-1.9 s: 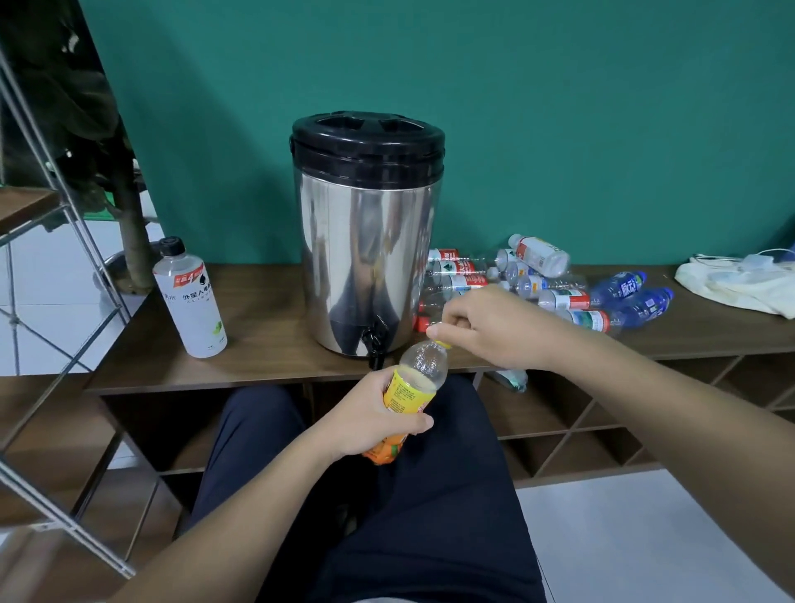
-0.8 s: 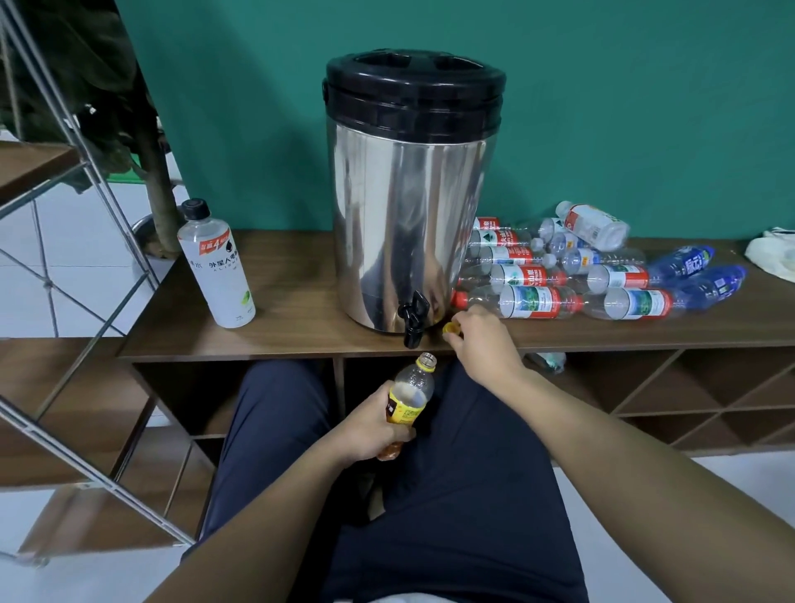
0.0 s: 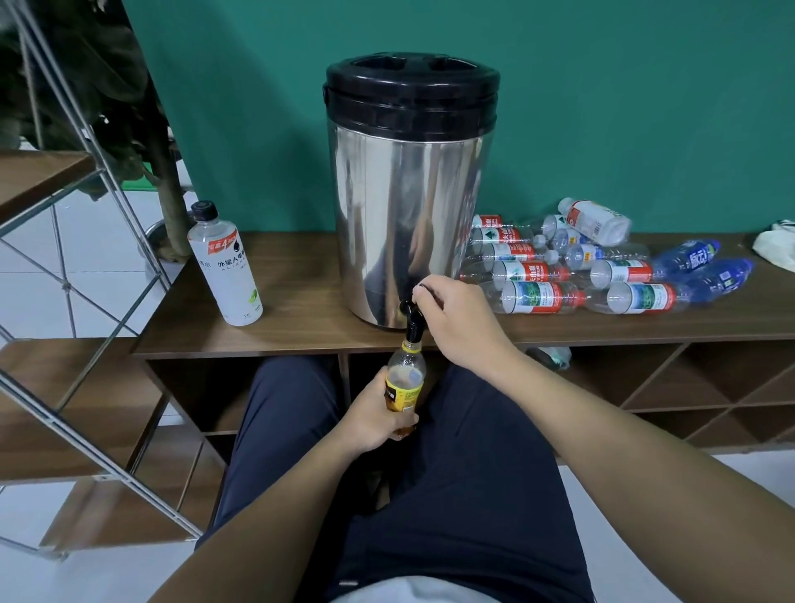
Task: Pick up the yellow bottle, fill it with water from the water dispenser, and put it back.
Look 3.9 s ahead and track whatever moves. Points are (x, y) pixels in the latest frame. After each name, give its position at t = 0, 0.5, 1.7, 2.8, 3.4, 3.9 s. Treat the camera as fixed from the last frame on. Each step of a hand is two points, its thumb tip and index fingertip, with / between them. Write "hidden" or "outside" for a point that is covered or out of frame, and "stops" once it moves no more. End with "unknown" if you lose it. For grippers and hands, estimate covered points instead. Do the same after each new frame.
right hand: (423, 288)/(422, 310) (454, 314)/(427, 342) (402, 390)/(402, 371) stops

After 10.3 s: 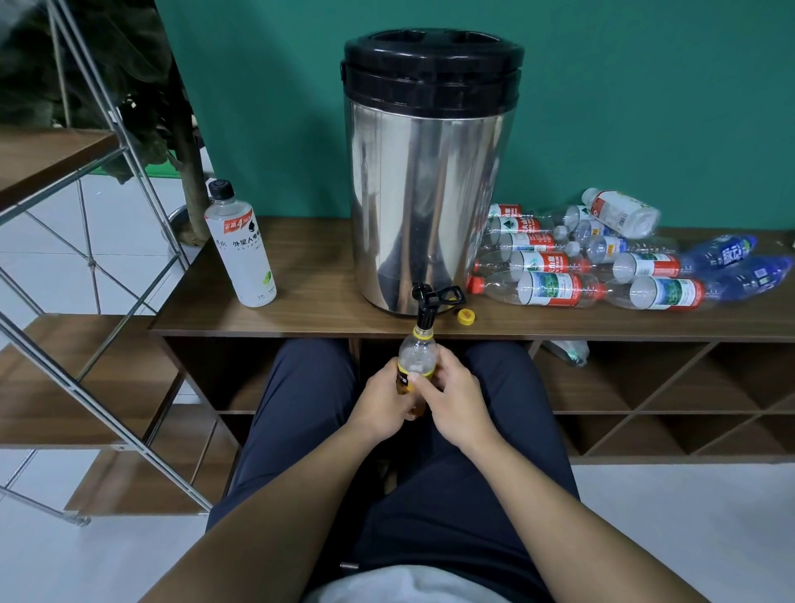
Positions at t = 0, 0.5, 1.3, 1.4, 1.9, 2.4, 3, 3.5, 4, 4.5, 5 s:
yellow-labelled plastic bottle: (415, 374) (414, 374) (415, 372) (415, 371) (416, 372) (417, 372) (416, 372) (414, 376) (419, 384) (416, 392) (383, 373)
yellow bottle cap: (466, 317) (466, 317) hidden hidden hidden hidden hidden (465, 316) (449, 324) (436, 350) (399, 317)
black dispenser tap lever: (448, 296) (448, 296) (446, 295) (447, 293) (446, 289) (450, 289) (432, 281) (430, 290) stops
left hand: (419, 392)/(423, 365) (417, 391)/(423, 368) (429, 391)/(419, 367) (430, 390)/(419, 368) (430, 390)/(419, 367) (430, 390)/(419, 368) (429, 390)/(420, 367) (427, 398)/(418, 375) (432, 407)/(423, 385) (430, 417)/(423, 390) (402, 395)/(389, 364)
right hand: (412, 376)/(416, 351) (412, 372)/(418, 348) (458, 291)/(448, 295) (450, 291)/(441, 297) (439, 285)/(436, 300) (438, 282)/(438, 303) (426, 283)/(433, 292) (458, 320)/(469, 315) (449, 323)/(455, 327) (448, 355)/(429, 348) (376, 324)/(427, 326)

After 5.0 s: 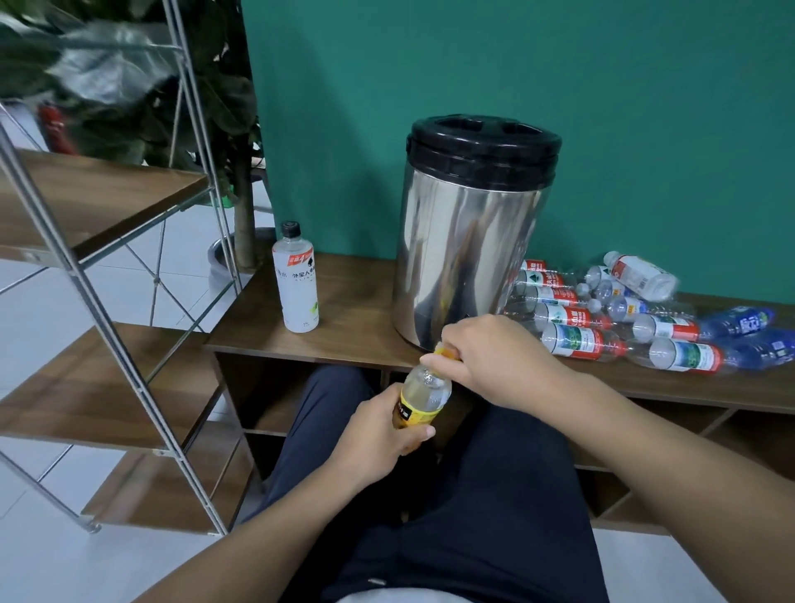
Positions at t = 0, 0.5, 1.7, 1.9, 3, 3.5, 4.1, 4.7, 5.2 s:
yellow-labelled plastic bottle: (417, 404) (395, 395) (352, 328) (346, 320) (340, 300) (334, 292) (314, 242) (311, 221) (314, 227)
yellow bottle cap: (445, 353) (406, 346) (359, 272) (352, 267) (334, 245) (333, 245) (312, 201) (308, 182) (310, 182)
tall black-capped bottle: (296, 280) (296, 280) (296, 280) (296, 280) (296, 280) (295, 277) (285, 238) (284, 216) (285, 218)
left hand: (434, 427)/(423, 396) (408, 420)/(404, 392) (371, 347)/(359, 325) (365, 339)/(351, 325) (358, 318)/(342, 304) (305, 305)/(277, 283) (292, 254)/(271, 241) (289, 233)/(273, 221) (299, 242)/(305, 241)
right hand: (422, 357)/(466, 364) (416, 350)/(397, 345) (364, 289)/(339, 264) (353, 279)/(358, 274) (322, 248)/(356, 258) (318, 308)/(340, 299) (304, 257)/(322, 255) (308, 236)/(316, 238) (327, 248)/(320, 245)

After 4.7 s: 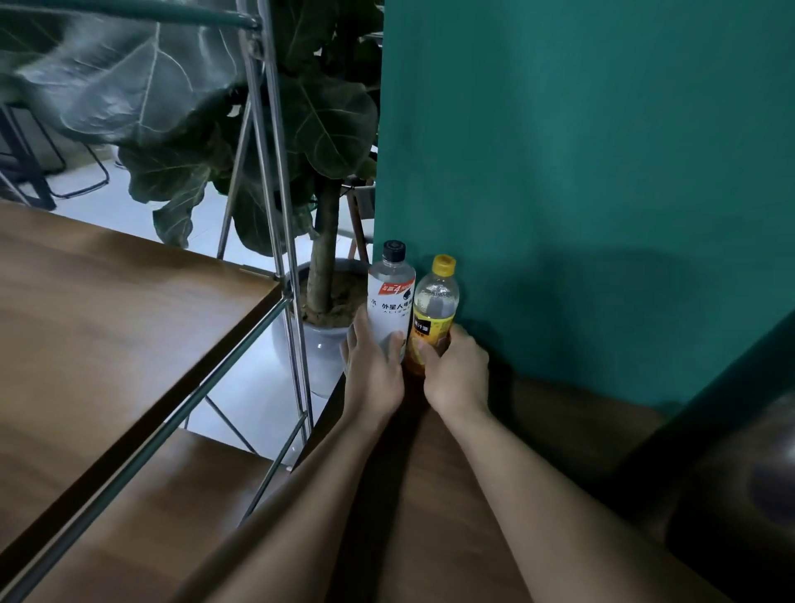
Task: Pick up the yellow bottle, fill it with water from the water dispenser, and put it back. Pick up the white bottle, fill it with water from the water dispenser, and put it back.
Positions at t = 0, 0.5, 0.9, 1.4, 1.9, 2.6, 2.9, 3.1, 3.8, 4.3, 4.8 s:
left hand: (395, 333)/(371, 307) (434, 417)/(447, 417) unknown
right hand: (423, 341)/(435, 344) (482, 424)/(471, 418) unknown

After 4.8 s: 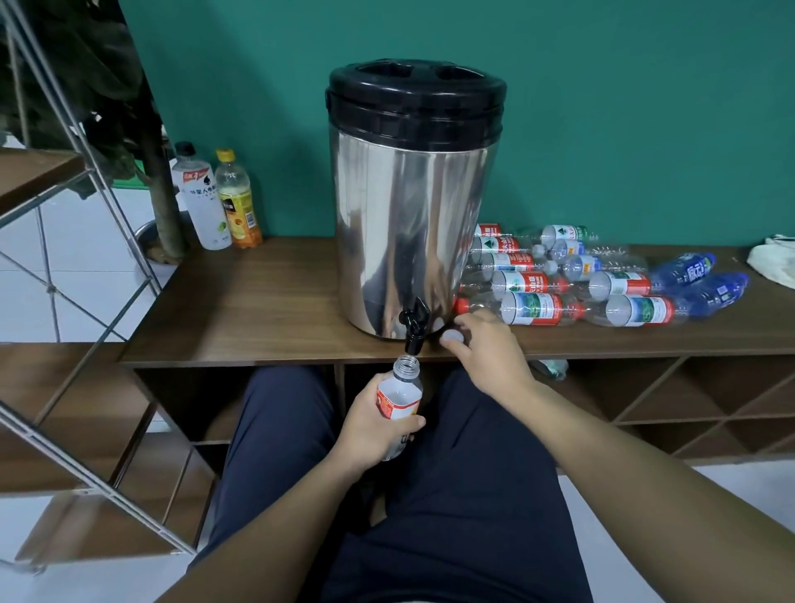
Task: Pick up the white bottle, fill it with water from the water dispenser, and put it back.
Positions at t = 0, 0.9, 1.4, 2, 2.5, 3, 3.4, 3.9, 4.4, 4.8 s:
black dispenser tap lever: (419, 313) (429, 322) stops
small bottle with white and red label: (397, 405) (404, 397) (405, 397) (408, 391) (408, 395) stops
left hand: (424, 423)/(407, 385) (433, 411)/(414, 372) (434, 411)/(417, 373) (415, 422)/(415, 380) (414, 430)/(410, 393) (411, 432)/(410, 397) stops
right hand: (445, 337)/(458, 328) (440, 310)/(426, 324) (408, 381)/(411, 372) (404, 396)/(409, 366) (402, 406)/(409, 374) (398, 410)/(406, 380) stops

